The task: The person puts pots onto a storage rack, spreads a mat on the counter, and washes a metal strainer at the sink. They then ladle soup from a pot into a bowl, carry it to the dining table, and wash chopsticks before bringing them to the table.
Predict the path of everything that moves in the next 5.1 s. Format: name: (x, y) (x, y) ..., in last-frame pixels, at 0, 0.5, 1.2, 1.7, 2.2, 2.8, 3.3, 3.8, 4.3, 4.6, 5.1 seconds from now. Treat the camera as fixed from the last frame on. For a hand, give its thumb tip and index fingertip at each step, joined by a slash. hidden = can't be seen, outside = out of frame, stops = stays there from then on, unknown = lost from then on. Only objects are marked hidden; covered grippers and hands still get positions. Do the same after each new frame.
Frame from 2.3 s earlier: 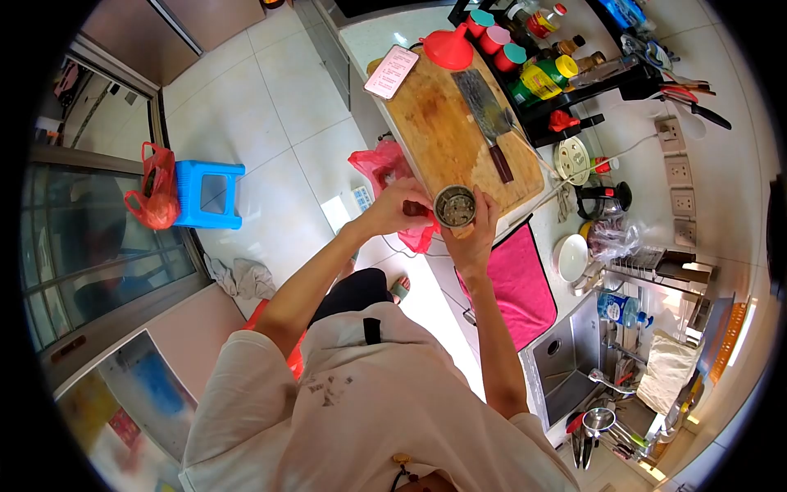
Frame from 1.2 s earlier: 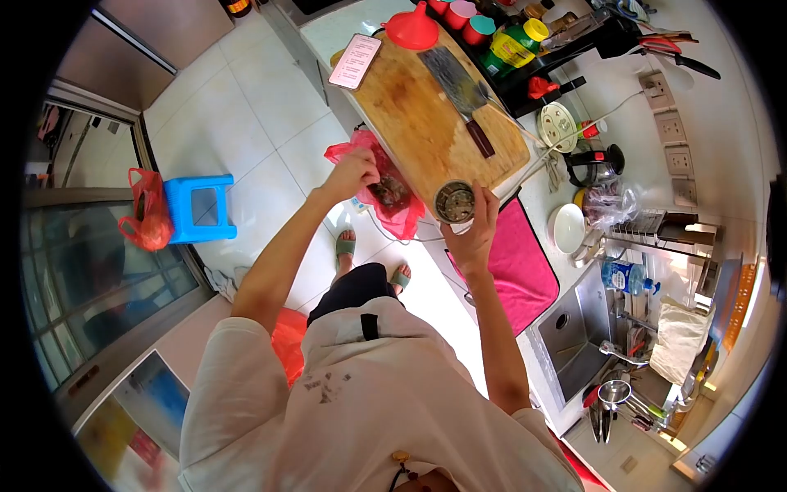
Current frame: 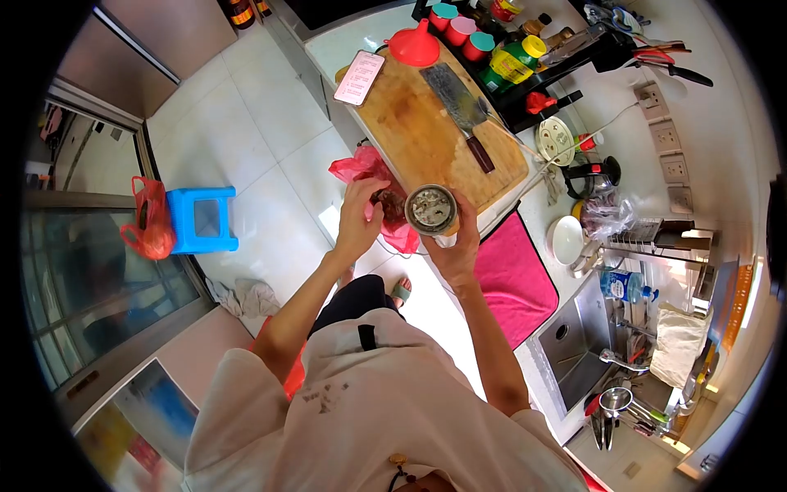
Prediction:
metal sink strainer basket: (432, 209) (386, 176) (374, 173) (367, 172) (396, 201) (548, 290) (616, 353) (619, 371) (602, 364) (588, 366) (579, 377)
pinkish-red plastic trash bag: (379, 197) (368, 190) (368, 186) (371, 197) (381, 200) (392, 211) stops
left hand: (377, 205)/(386, 184) (369, 204)/(350, 200) (363, 211)/(362, 213) (367, 212)/(365, 214) (364, 217)/(357, 209) (498, 303)/(502, 268) (601, 366)/(619, 340) (615, 361)/(613, 357) (589, 328)/(586, 322) (492, 251)/(489, 246) (395, 209)/(396, 208)
right hand: (422, 228)/(451, 192) (386, 198)/(394, 164) (376, 197)/(371, 179) (375, 186)/(368, 164) (411, 201)/(408, 184) (573, 298)/(544, 264) (627, 357)/(618, 335) (629, 376)/(623, 355) (609, 370)/(607, 353) (595, 374)/(593, 356) (588, 385)/(584, 367)

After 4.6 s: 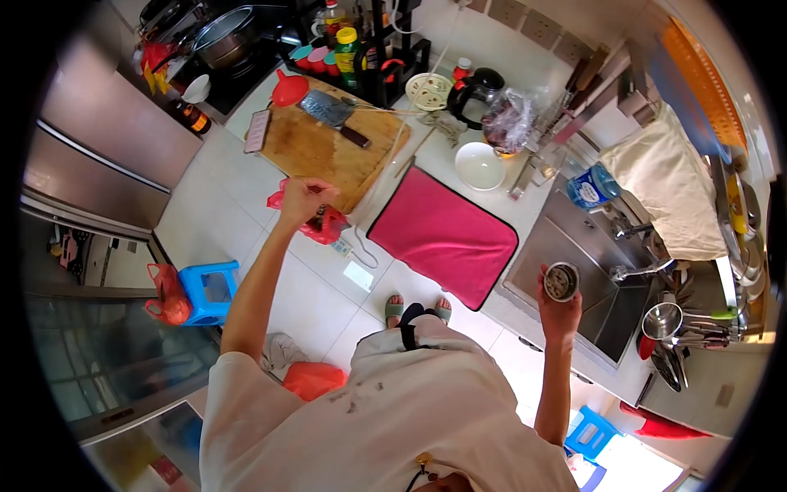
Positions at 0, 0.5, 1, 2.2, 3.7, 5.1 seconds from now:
metal sink strainer basket: (561, 282) (550, 298) (545, 298) (582, 308) (585, 271) (585, 269)
left hand: (336, 191)/(335, 190) (311, 211)/(311, 210) (315, 216)/(314, 208) (585, 321)/(598, 287) (576, 262)/(585, 265) (578, 260)/(587, 261)
right hand: (576, 288)/(562, 268) (567, 303)/(553, 285) (561, 304)/(549, 285) (592, 299)/(575, 294) (588, 284)/(592, 268) (594, 276)/(597, 262)

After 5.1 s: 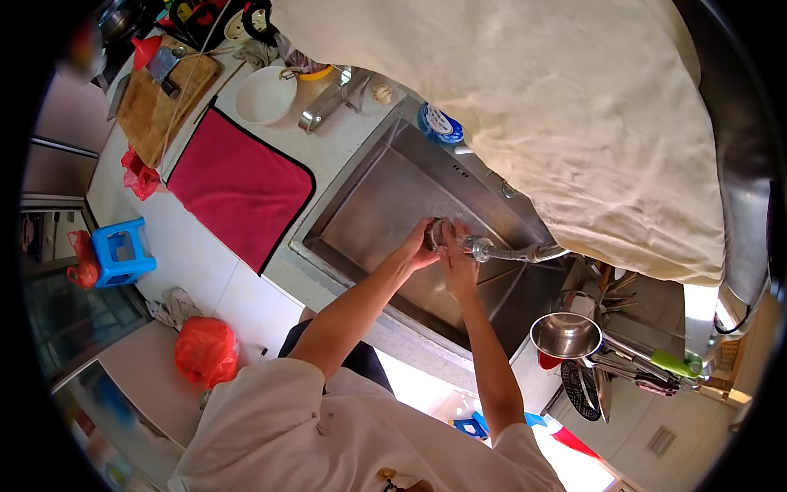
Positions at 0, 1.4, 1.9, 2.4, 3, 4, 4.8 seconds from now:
metal sink strainer basket: (439, 235) (448, 248) (452, 244) (458, 240) (454, 248) stops
left hand: (432, 221)/(447, 222) (446, 235)/(453, 232) (463, 258)/(459, 226) (462, 251)/(457, 219) (443, 248)/(446, 238) (432, 246)/(440, 226) (452, 234)/(462, 244)
right hand: (450, 247)/(456, 227) (464, 255)/(484, 236) (461, 258)/(485, 238) (452, 246)/(466, 232) (465, 243)/(474, 230) (464, 243)/(477, 228) (485, 250)/(485, 241)

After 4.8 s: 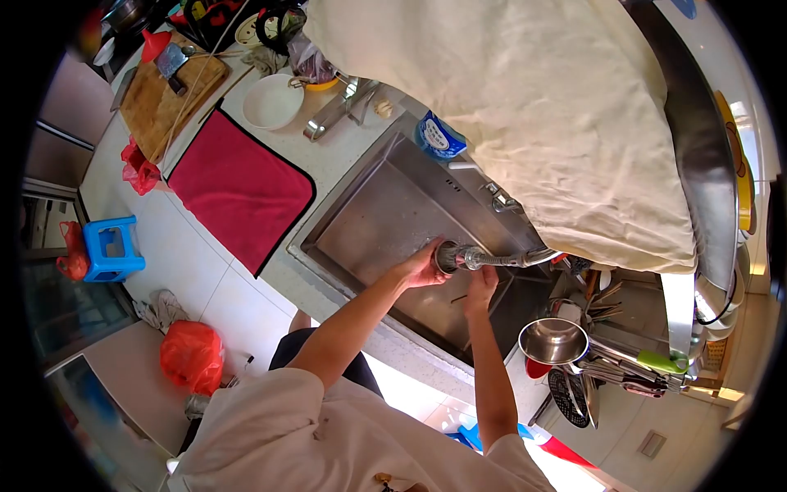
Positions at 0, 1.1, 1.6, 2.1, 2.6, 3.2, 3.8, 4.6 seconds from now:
metal sink strainer basket: (446, 257) (382, 248) (343, 241) (348, 243) (348, 245) (437, 255) stops
left hand: (445, 244)/(454, 254) (389, 259)/(382, 231) (351, 253)/(342, 226) (355, 253)/(344, 227) (355, 258)/(346, 234) (391, 294)/(392, 267) (386, 299)/(389, 279) (307, 244)/(309, 220)
right hand: (476, 260)/(475, 251) (437, 258)/(436, 237) (365, 237)/(367, 213) (393, 217)/(401, 194) (416, 293)/(422, 268) (426, 266)/(441, 257) (424, 284)/(437, 261) (393, 303)/(404, 282)

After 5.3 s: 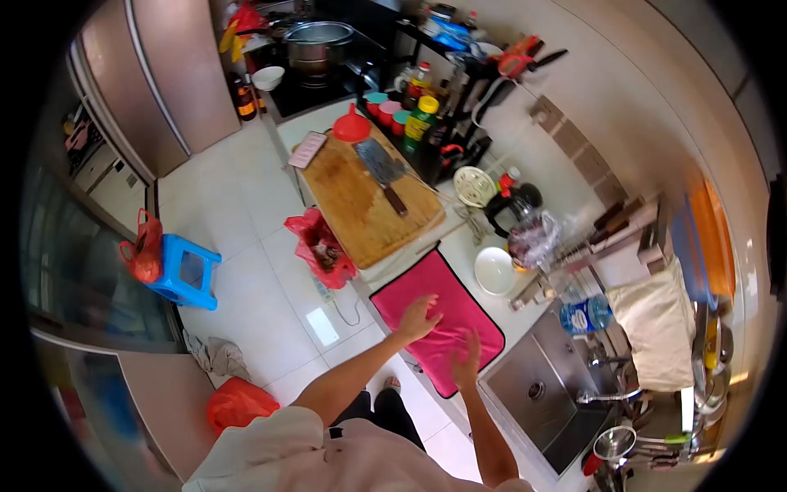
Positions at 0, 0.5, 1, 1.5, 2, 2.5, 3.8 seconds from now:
long steel ladle: hidden hidden (311, 44) (311, 44) (316, 40) (324, 39) (328, 43)
left hand: (443, 315)/(437, 298) (403, 313)/(411, 323) (188, 254)/(189, 257) (180, 222)/(184, 225) (202, 157)/(205, 162) (237, 93)/(239, 96) (276, 70)/(268, 78)
right hand: (454, 346)/(467, 330) (468, 345)/(453, 343) (414, 231)/(414, 230) (265, 66)/(271, 57) (290, 38)/(291, 34) (309, 28)/(311, 25) (307, 33)/(316, 30)

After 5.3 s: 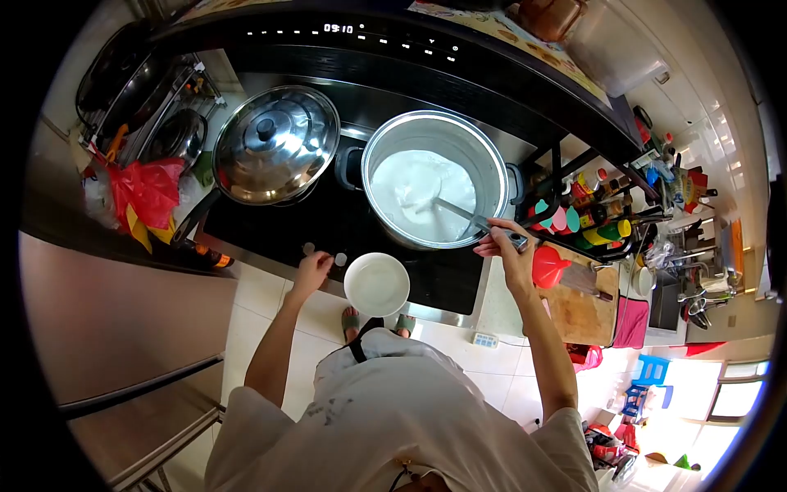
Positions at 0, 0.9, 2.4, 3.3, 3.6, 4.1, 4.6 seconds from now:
long steel ladle: (457, 210) (453, 223) (454, 258) (429, 278) (462, 262) (474, 197) (467, 208)
white ceramic bowl: (376, 284) (376, 284) (361, 256) stops
left hand: (334, 258)/(332, 259) (268, 266)/(320, 251) (345, 271)/(341, 261) stops
right hand: (498, 228)/(490, 220) (512, 246)/(503, 240) (556, 300)/(540, 289) (506, 365)/(494, 362) (545, 338)/(540, 332) (495, 240)/(493, 227) (511, 222)/(503, 213)

